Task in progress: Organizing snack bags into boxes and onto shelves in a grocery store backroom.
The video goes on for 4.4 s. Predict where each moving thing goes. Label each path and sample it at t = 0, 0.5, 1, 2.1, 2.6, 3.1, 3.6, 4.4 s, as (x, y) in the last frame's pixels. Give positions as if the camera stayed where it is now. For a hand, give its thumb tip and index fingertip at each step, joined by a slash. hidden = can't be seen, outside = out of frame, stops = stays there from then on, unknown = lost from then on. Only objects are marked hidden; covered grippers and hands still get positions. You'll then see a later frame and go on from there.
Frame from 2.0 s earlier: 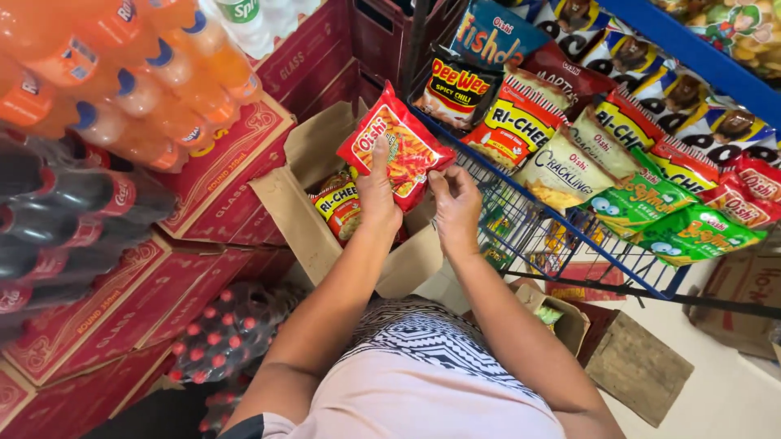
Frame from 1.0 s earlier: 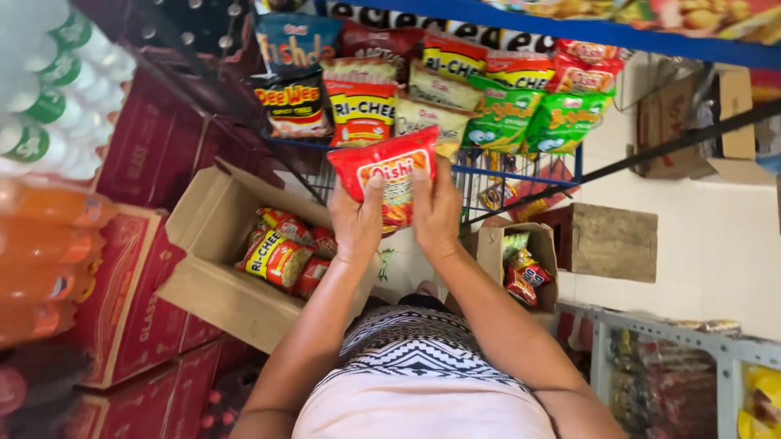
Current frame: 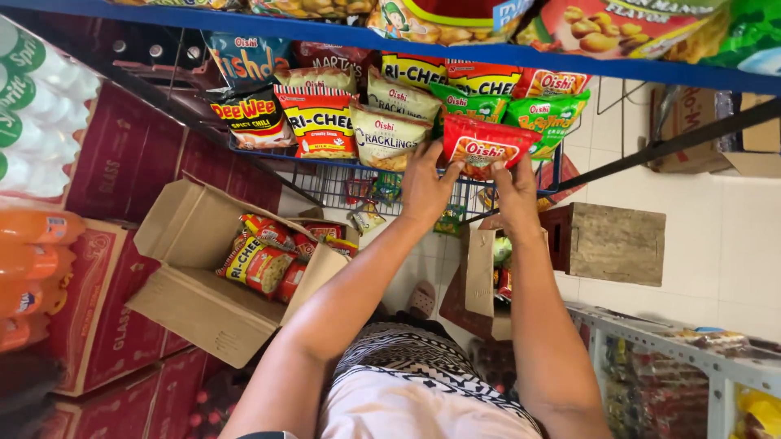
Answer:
red Oishi prawn crackers bag: (484, 149) (476, 147) (473, 146) (471, 137) (478, 131) (452, 144) stops
red and yellow Ri-Chee bag: (255, 263) (255, 263) (255, 263) (255, 263) (255, 263) (275, 256) (291, 251) (254, 250)
left hand: (462, 165)/(447, 147) (454, 167)/(439, 147) (453, 172)/(432, 146) (460, 182)/(455, 145) (399, 216)/(394, 208) (228, 243)/(227, 240) (249, 255)/(245, 248) (193, 242)/(194, 224)
right hand: (496, 165)/(507, 144) (488, 160)/(499, 143) (488, 158)/(498, 146) (471, 163)/(479, 163) (489, 159)/(491, 166) (335, 226)/(335, 215) (277, 267)/(271, 242) (211, 247)/(223, 221)

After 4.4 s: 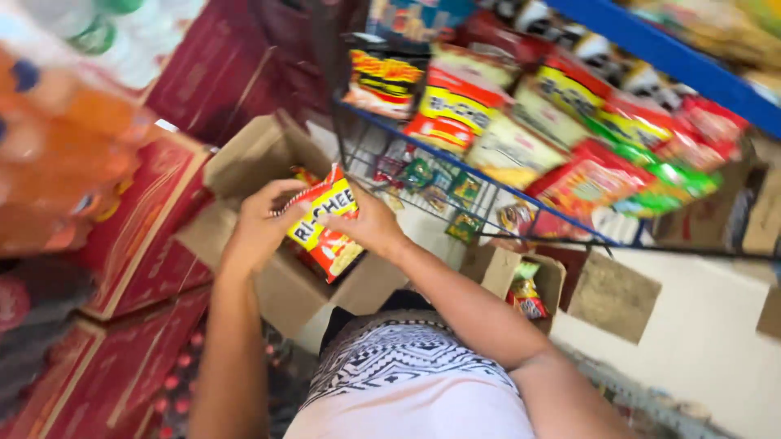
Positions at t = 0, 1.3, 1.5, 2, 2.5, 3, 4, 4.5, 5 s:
red and yellow Ri-Chee bag: (326, 224) (576, 291) (563, 299) (555, 249) (544, 259) (548, 258) (647, 238) (646, 237) (652, 229)
left hand: (308, 211)/(309, 192) (594, 303)/(567, 279) (583, 333)/(568, 303) (580, 275)/(573, 257) (564, 270)/(555, 260) (575, 285)/(562, 260) (599, 264)/(614, 223) (588, 271)/(597, 240) (569, 272)/(591, 247)
right hand: (325, 222)/(335, 196) (635, 289)/(610, 286) (628, 295)/(607, 290) (630, 304)/(616, 292) (576, 298)/(578, 298) (591, 301)/(573, 302) (631, 260)/(664, 256) (626, 260)/(676, 266) (611, 251)/(627, 237)

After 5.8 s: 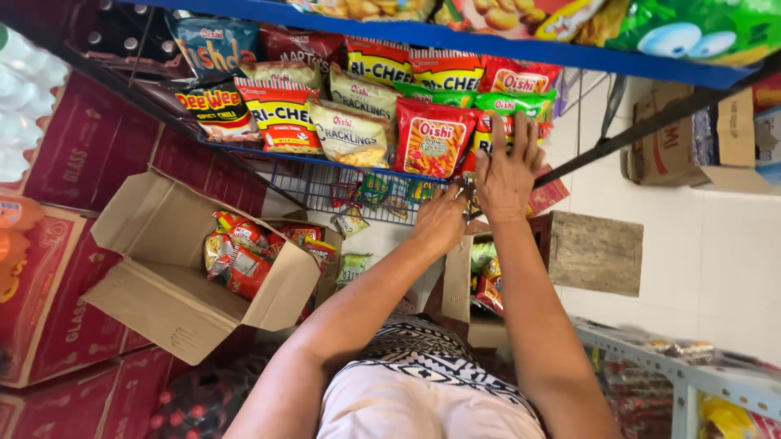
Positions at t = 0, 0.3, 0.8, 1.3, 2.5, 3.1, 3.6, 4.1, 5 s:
red Oishi prawn crackers bag: (433, 140) (423, 131) (450, 135) (440, 147) stops
red and yellow Ri-Chee bag: (506, 138) (496, 141) (475, 159) (473, 155) (502, 158) stops
left hand: (456, 218)/(465, 191) (460, 158)/(464, 124) (453, 135)/(448, 91) (376, 160)/(375, 131) (330, 139)/(322, 111) (258, 153)/(244, 141) (260, 137)/(237, 104) (317, 198)/(309, 179) (428, 316)/(429, 305)
right hand: (482, 151)/(497, 117) (481, 133)/(497, 100) (478, 118)/(491, 87) (470, 121)/(491, 88) (341, 179)/(347, 169) (276, 179)/(262, 156) (316, 145)/(313, 129) (373, 184)/(367, 182) (503, 400)/(499, 403)

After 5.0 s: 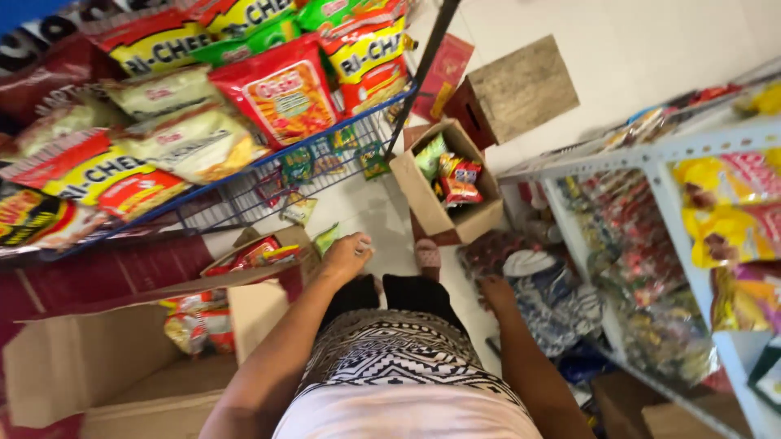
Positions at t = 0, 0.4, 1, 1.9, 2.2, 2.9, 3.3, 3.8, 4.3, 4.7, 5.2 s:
large open cardboard box: (153, 360) (153, 360) (153, 360) (153, 360) (136, 332) (234, 437) outside outside outside outside outside
small open cardboard box: (447, 180) (447, 180) (441, 186) (380, 246) (367, 241) (373, 256) (371, 262) (337, 322) (330, 384) (347, 342) (347, 342)
left hand: (371, 250)/(368, 240) (388, 250)/(383, 246) (369, 296)/(365, 292) outside (160, 373)/(146, 403) outside outside outside outside outside outside
right hand: (480, 277)/(478, 282) (457, 244)/(458, 251) (448, 223)/(444, 233) (424, 300)/(427, 287) (416, 285)/(411, 275) (422, 257)/(426, 254) (420, 261)/(423, 260) (385, 296)/(386, 295) (373, 352)/(379, 340) (395, 352)/(392, 346) (400, 343)/(400, 339)

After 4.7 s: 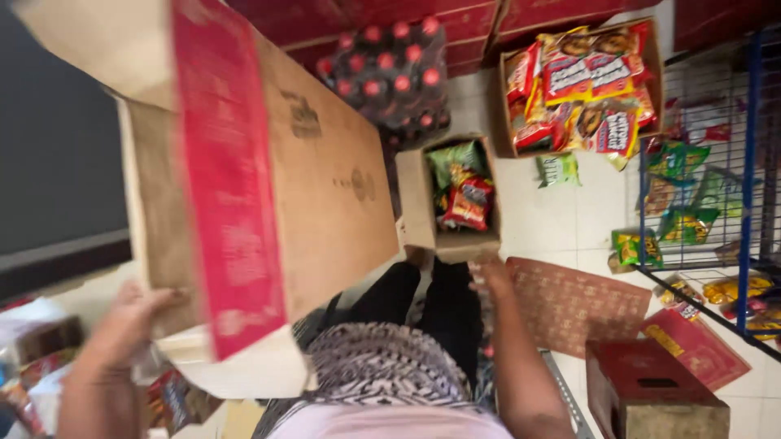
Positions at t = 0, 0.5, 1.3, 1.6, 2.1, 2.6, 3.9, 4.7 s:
large open cardboard box: (244, 183) (171, 197) (253, 196) (317, 146) (342, 175) (477, 168) stops
left hand: (173, 298)/(180, 289) (95, 297)/(104, 282) (250, 266)/(252, 248) (328, 215)/(330, 204) (287, 191)/(310, 183) (308, 171)/(319, 160) (544, 245)/(534, 236) (651, 312)/(644, 300)
right hand: (476, 260)/(477, 254) (499, 285)/(498, 280) (465, 259)/(463, 240) (496, 270)/(492, 254) (569, 345)/(567, 334) (532, 392)/(530, 388) (564, 411)/(563, 407) (681, 433)/(669, 423)

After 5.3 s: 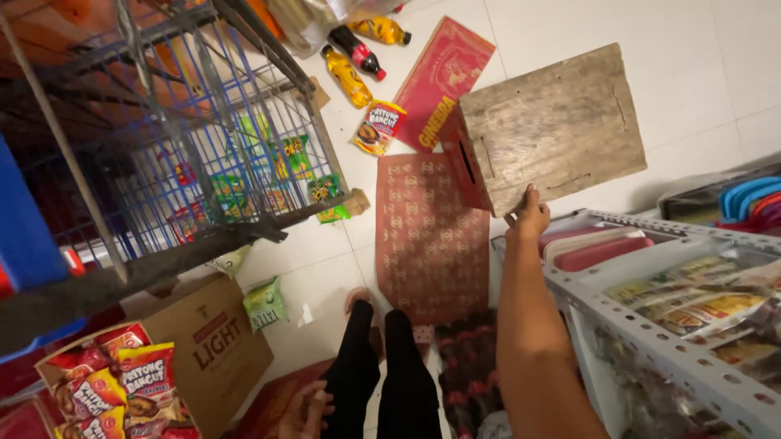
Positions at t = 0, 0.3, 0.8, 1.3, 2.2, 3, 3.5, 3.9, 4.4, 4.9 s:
small open cardboard box: (281, 409) (281, 409) (281, 409) (281, 409) outside outside outside outside outside outside
red crate with wooden top: (549, 130) (565, 111) (475, 159) (431, 237) (372, 285) (412, 330) (390, 335) (361, 325) (333, 359) outside
left hand: (318, 388)/(324, 388) (324, 385)/(328, 382) (328, 426)/(333, 414) (315, 436)/(314, 424) outside outside outside outside outside outside
right hand: (535, 186)/(536, 199) (549, 164)/(547, 171) (495, 177)/(497, 180) (441, 268)/(450, 269) (364, 322)/(371, 314) (436, 364)/(433, 351) (410, 374)/(410, 353) (378, 363)/(381, 343) (349, 402)/(352, 390) outside

